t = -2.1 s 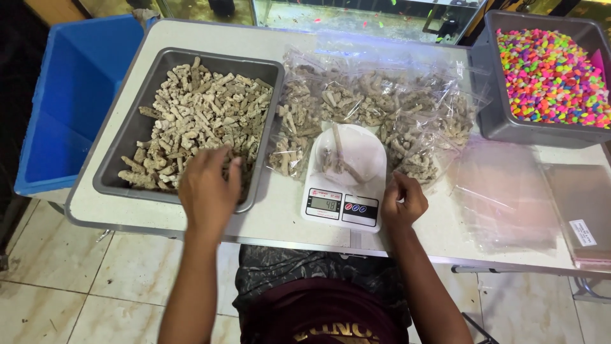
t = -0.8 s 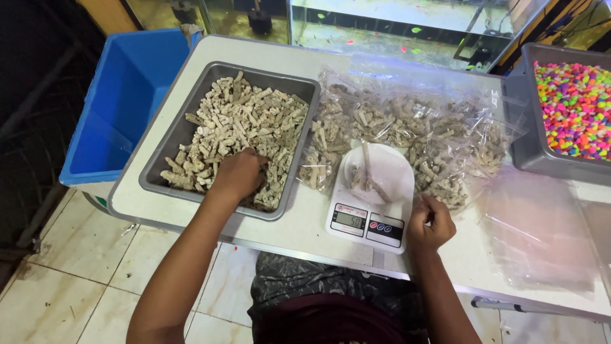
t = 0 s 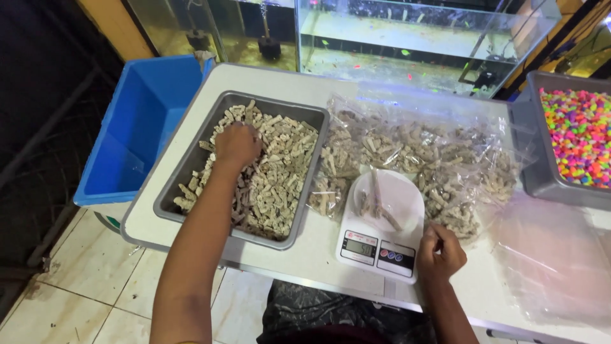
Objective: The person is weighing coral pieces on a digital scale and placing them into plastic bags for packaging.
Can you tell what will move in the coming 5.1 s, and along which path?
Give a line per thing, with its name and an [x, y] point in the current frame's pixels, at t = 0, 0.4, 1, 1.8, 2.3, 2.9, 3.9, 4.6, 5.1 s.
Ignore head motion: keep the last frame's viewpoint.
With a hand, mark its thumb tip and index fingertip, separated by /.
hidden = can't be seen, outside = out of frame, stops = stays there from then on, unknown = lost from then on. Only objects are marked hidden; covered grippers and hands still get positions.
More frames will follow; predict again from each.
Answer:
long beige coral stick: hidden hidden hidden hidden hidden [264, 105] [369, 257] [374, 229] [374, 215]
left hand: [258, 141]/[255, 147] [253, 149]/[262, 138] [265, 138]/[261, 128] [257, 128]/[259, 138] [264, 136]/[260, 137] [255, 121]/[255, 116] [369, 270]/[373, 274] [369, 235]/[372, 236] [379, 228]/[371, 214]

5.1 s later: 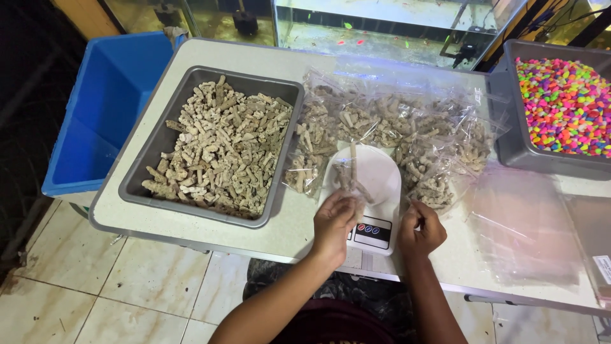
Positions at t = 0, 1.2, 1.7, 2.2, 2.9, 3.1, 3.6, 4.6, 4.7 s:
clear plastic bag of coral pieces: [356, 180] [357, 183] [357, 181] [353, 169] [353, 168] [353, 167] [352, 166] [349, 162] [350, 161]
left hand: [354, 202]/[347, 188] [369, 206]/[355, 207] [346, 188]/[346, 190] [347, 185]/[348, 185] [347, 186]/[347, 185] [347, 185]/[348, 184] [349, 182]/[349, 182] [347, 139]/[349, 118] [350, 141]/[355, 120]
right hand: [417, 209]/[413, 202] [378, 214]/[382, 210] [370, 214]/[371, 213] [372, 191]/[373, 192] [368, 187]/[384, 179] [368, 187]/[373, 187] [365, 183]/[371, 181] [369, 188]/[369, 154] [367, 181]/[364, 146]

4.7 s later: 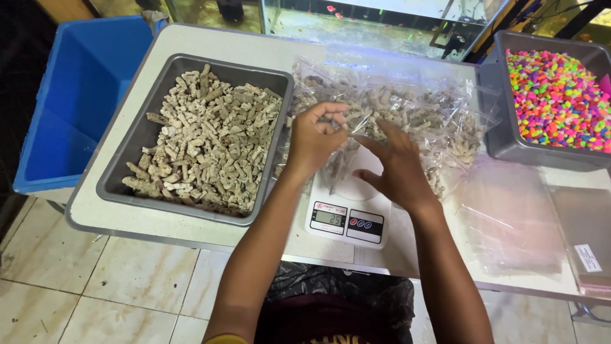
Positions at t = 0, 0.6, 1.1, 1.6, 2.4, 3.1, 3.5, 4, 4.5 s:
clear plastic bag of coral pieces: [342, 153] [350, 154] [359, 155] [360, 158] [361, 173] [356, 175] stops
left hand: [341, 133]/[347, 111] [340, 124]/[355, 109] [346, 124]/[365, 108] [358, 181]/[345, 118] [341, 178]/[353, 144] [327, 196]/[333, 168] [361, 212]/[333, 182] [310, 244]/[305, 230] [216, 164]/[209, 141]
right hand: [359, 174]/[356, 138] [362, 158]/[367, 161] [377, 170]/[380, 164] [378, 167]/[379, 164] [369, 194]/[370, 192] [385, 201]/[394, 199] [377, 195]/[404, 186] [380, 193]/[399, 180] [388, 199]/[395, 190]

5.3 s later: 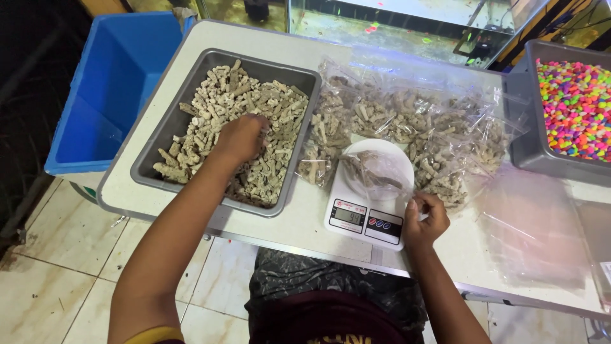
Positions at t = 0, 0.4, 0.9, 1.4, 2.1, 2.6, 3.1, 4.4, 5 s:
small pale coral piece: hidden [268, 129] [377, 222] hidden hidden hidden hidden hidden hidden
left hand: [264, 146]/[265, 132] [271, 135]/[269, 123] [363, 221]/[380, 214] [375, 198]/[380, 194] [396, 229]/[394, 217] [311, 217]/[308, 209] [259, 176]/[253, 164] [227, 138]/[221, 129] [217, 132]/[215, 128]
right hand: [412, 199]/[416, 194] [412, 199]/[415, 196] [416, 200]/[418, 197] [418, 200]/[422, 199] [422, 201]/[423, 199] [426, 198]/[422, 200] stops

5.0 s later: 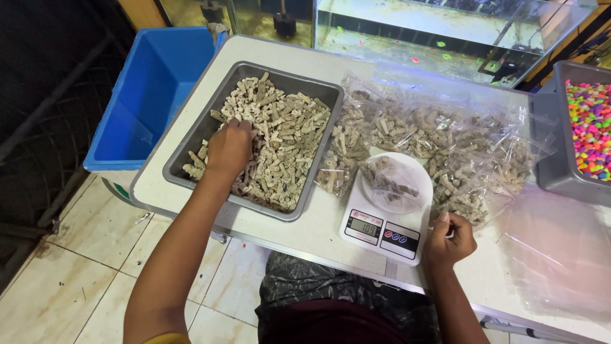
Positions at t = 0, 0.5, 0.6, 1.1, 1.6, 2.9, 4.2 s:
knobbly pale coral branch: hidden hidden [254, 134] [253, 126] [323, 200] [405, 229] [397, 190]
left hand: [245, 139]/[243, 135] [247, 144]/[248, 139] [246, 142]/[246, 138] [240, 136]/[239, 127] [319, 208]/[320, 199] [362, 234]/[360, 225] [353, 223]/[353, 220]
right hand: [447, 213]/[443, 217] [447, 212]/[442, 218] [447, 213]/[442, 218] [447, 213]/[441, 219] [451, 218]/[445, 223] [425, 241]/[428, 231] [416, 210]/[413, 196]

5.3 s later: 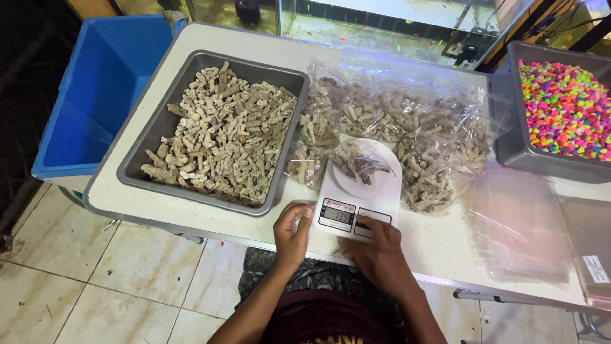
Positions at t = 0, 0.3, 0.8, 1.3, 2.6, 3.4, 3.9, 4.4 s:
short beige coral fragment: [339, 251] [350, 225] [370, 179] [375, 174] hidden hidden hidden hidden
left hand: [309, 211]/[315, 210] [310, 211]/[315, 208] [311, 209]/[316, 209] [312, 209]/[317, 209] [314, 210]/[318, 208] [316, 211]/[319, 206] [317, 212]/[319, 206] [321, 218]/[323, 213]
right hand: [350, 253]/[342, 243] [356, 246]/[352, 235] [370, 178]/[374, 178] [373, 172]/[382, 171] [419, 226]/[415, 213] [368, 246]/[396, 205] [385, 227]/[403, 206] [411, 216]/[415, 208]

